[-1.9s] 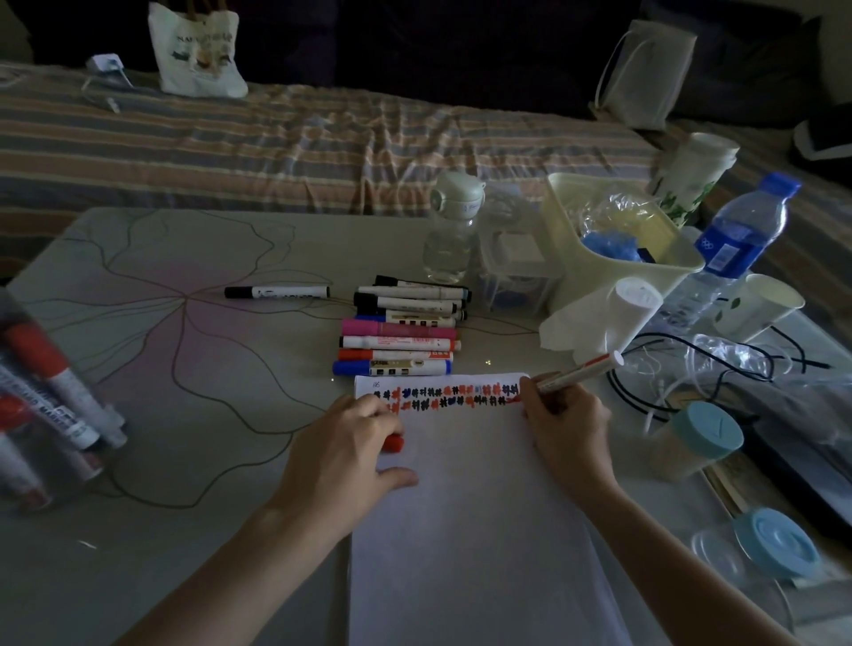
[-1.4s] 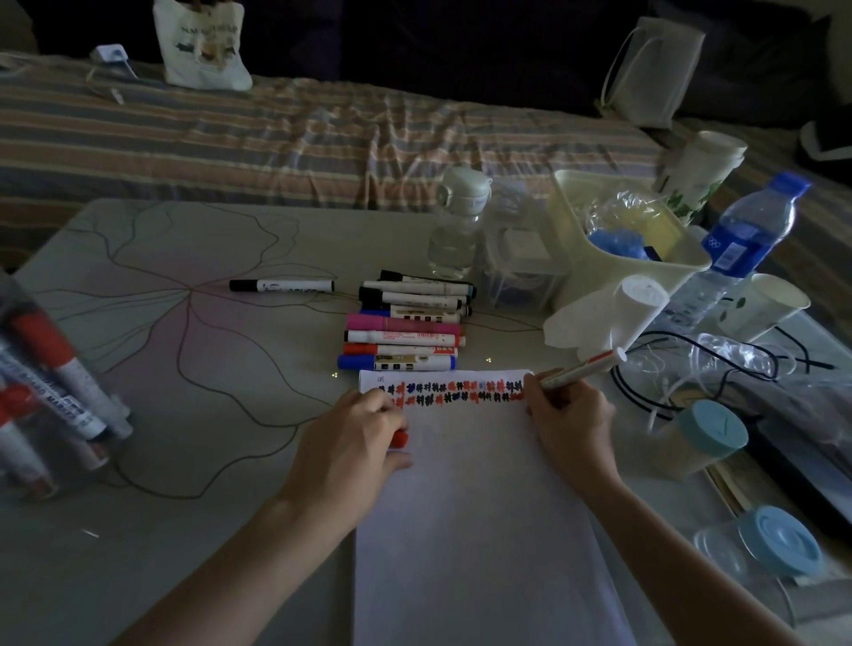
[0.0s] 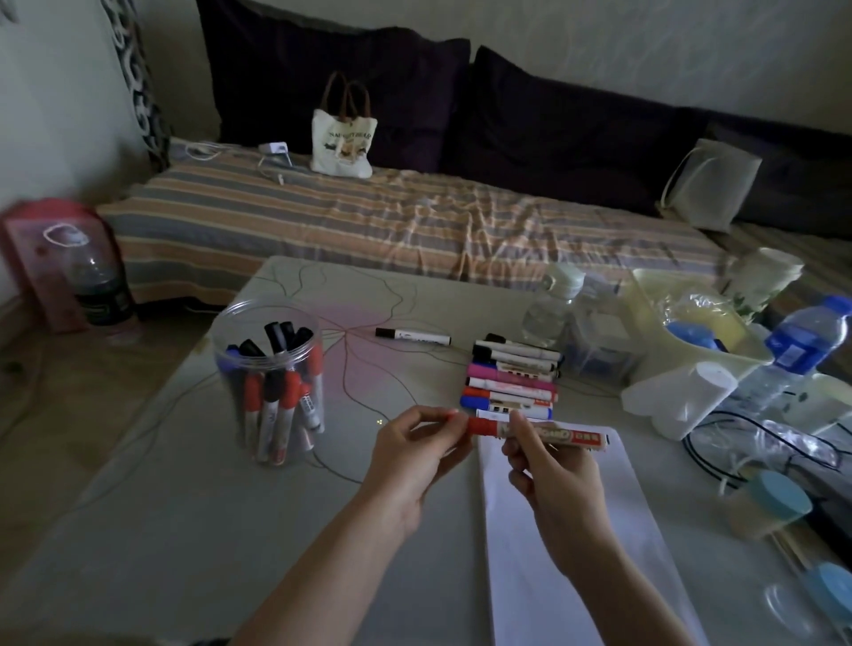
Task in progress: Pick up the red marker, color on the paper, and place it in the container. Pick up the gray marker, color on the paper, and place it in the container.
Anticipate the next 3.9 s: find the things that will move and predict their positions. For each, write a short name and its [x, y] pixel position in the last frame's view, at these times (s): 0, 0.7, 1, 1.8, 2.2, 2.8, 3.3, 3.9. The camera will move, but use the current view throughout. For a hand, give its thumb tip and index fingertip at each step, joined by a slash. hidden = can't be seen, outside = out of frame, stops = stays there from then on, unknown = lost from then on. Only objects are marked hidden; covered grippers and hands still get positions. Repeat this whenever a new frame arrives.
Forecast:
red marker: [546, 433] [488, 401] [426, 396] [275, 390] [270, 365] stops
red marker cap: [481, 426] [445, 381] [398, 353] [311, 348] [272, 346] stops
gray marker with black tip: [414, 336] [414, 336] [414, 336] [414, 336] [414, 336] [409, 335] [402, 372] [531, 444]
black marker cap: [385, 333] [385, 333] [385, 333] [385, 333] [385, 333] [385, 333] [378, 362] [508, 419]
left hand: [466, 418]/[462, 413] [432, 375]/[424, 361] [398, 351]/[386, 334] [284, 317]/[271, 328] [413, 410]/[418, 387] [397, 436]/[394, 405] [394, 419]/[386, 385] [505, 408]/[519, 399]
right hand: [514, 414]/[500, 431] [532, 412]/[516, 426] [446, 458]/[442, 454] [456, 445]/[450, 454] [466, 426]/[463, 418] [427, 371]/[424, 355] [398, 372]/[413, 365] [534, 434]/[506, 454]

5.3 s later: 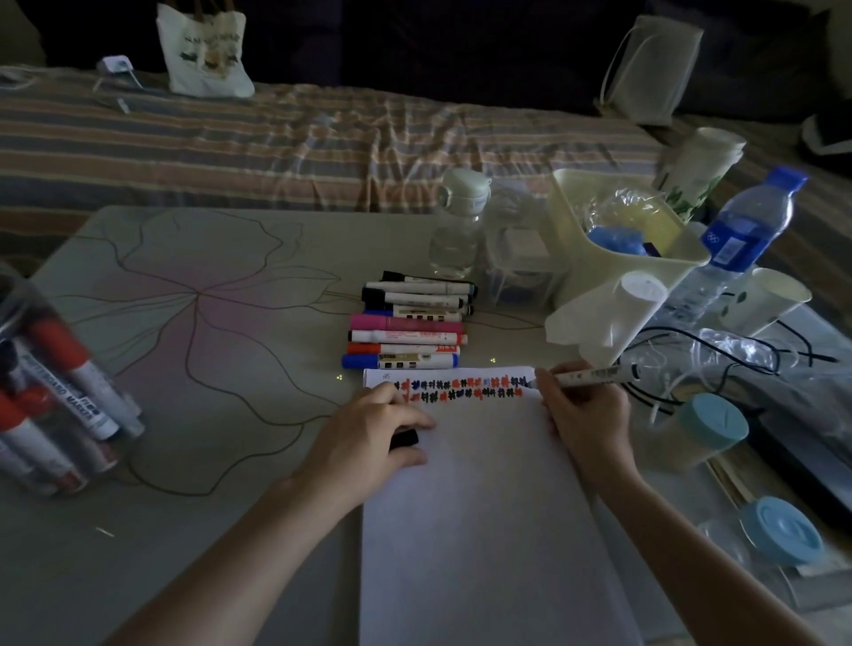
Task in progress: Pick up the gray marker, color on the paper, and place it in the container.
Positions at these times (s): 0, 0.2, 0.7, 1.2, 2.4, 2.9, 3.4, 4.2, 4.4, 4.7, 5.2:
gray marker with black tip: [583, 377] [586, 374] [580, 374] [578, 377] [437, 375] [374, 379] [387, 367] [412, 299] [397, 298] [362, 305] [362, 305]
black marker cap: [403, 437] [404, 439] [404, 439] [404, 438] [313, 396] [304, 383] [327, 373] [367, 298] [362, 295] [322, 301] [322, 301]
left hand: [433, 448]/[438, 409] [432, 449]/[441, 408] [432, 450]/[441, 409] [432, 450]/[440, 410] [323, 382]/[329, 372] [318, 373]/[328, 366] [331, 372]/[334, 364] [296, 375]/[291, 355] [286, 377]/[288, 356] [167, 362]/[179, 351] outside
right hand: [541, 371]/[544, 386] [541, 372]/[542, 379] [543, 373]/[542, 382] [541, 374]/[542, 385] [408, 362]/[407, 375] [345, 365]/[356, 375] [357, 350]/[358, 370] [434, 306]/[434, 294] [418, 311]/[418, 289] [290, 401]/[298, 349] outside

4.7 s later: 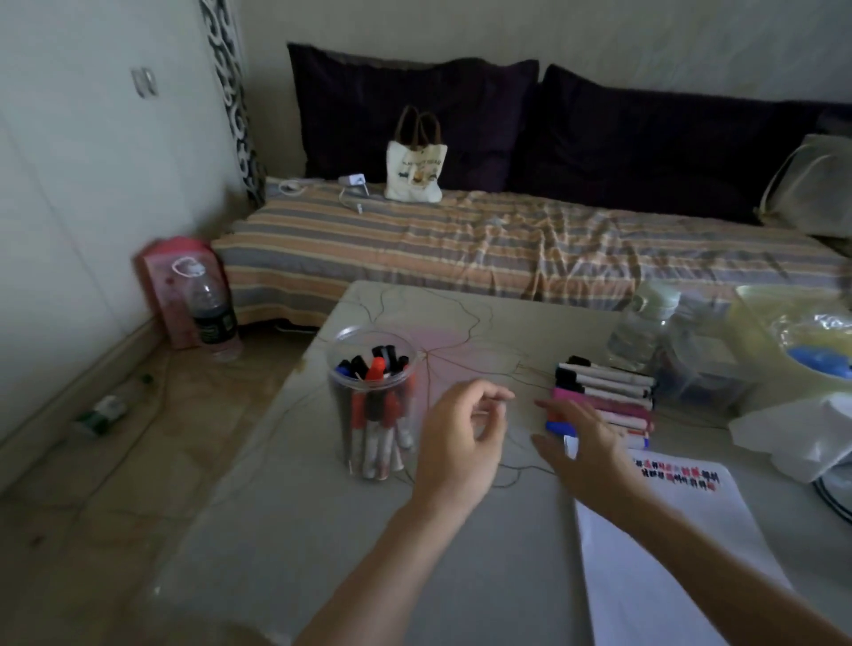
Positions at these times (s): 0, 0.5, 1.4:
clear plastic jar of markers: [375, 405] [383, 411] [432, 406]
left hand: [499, 405]/[511, 399] [390, 357]/[384, 355] [385, 344]/[388, 323]
right hand: [534, 448]/[538, 409] [346, 421]/[402, 355] [396, 425]/[446, 354]

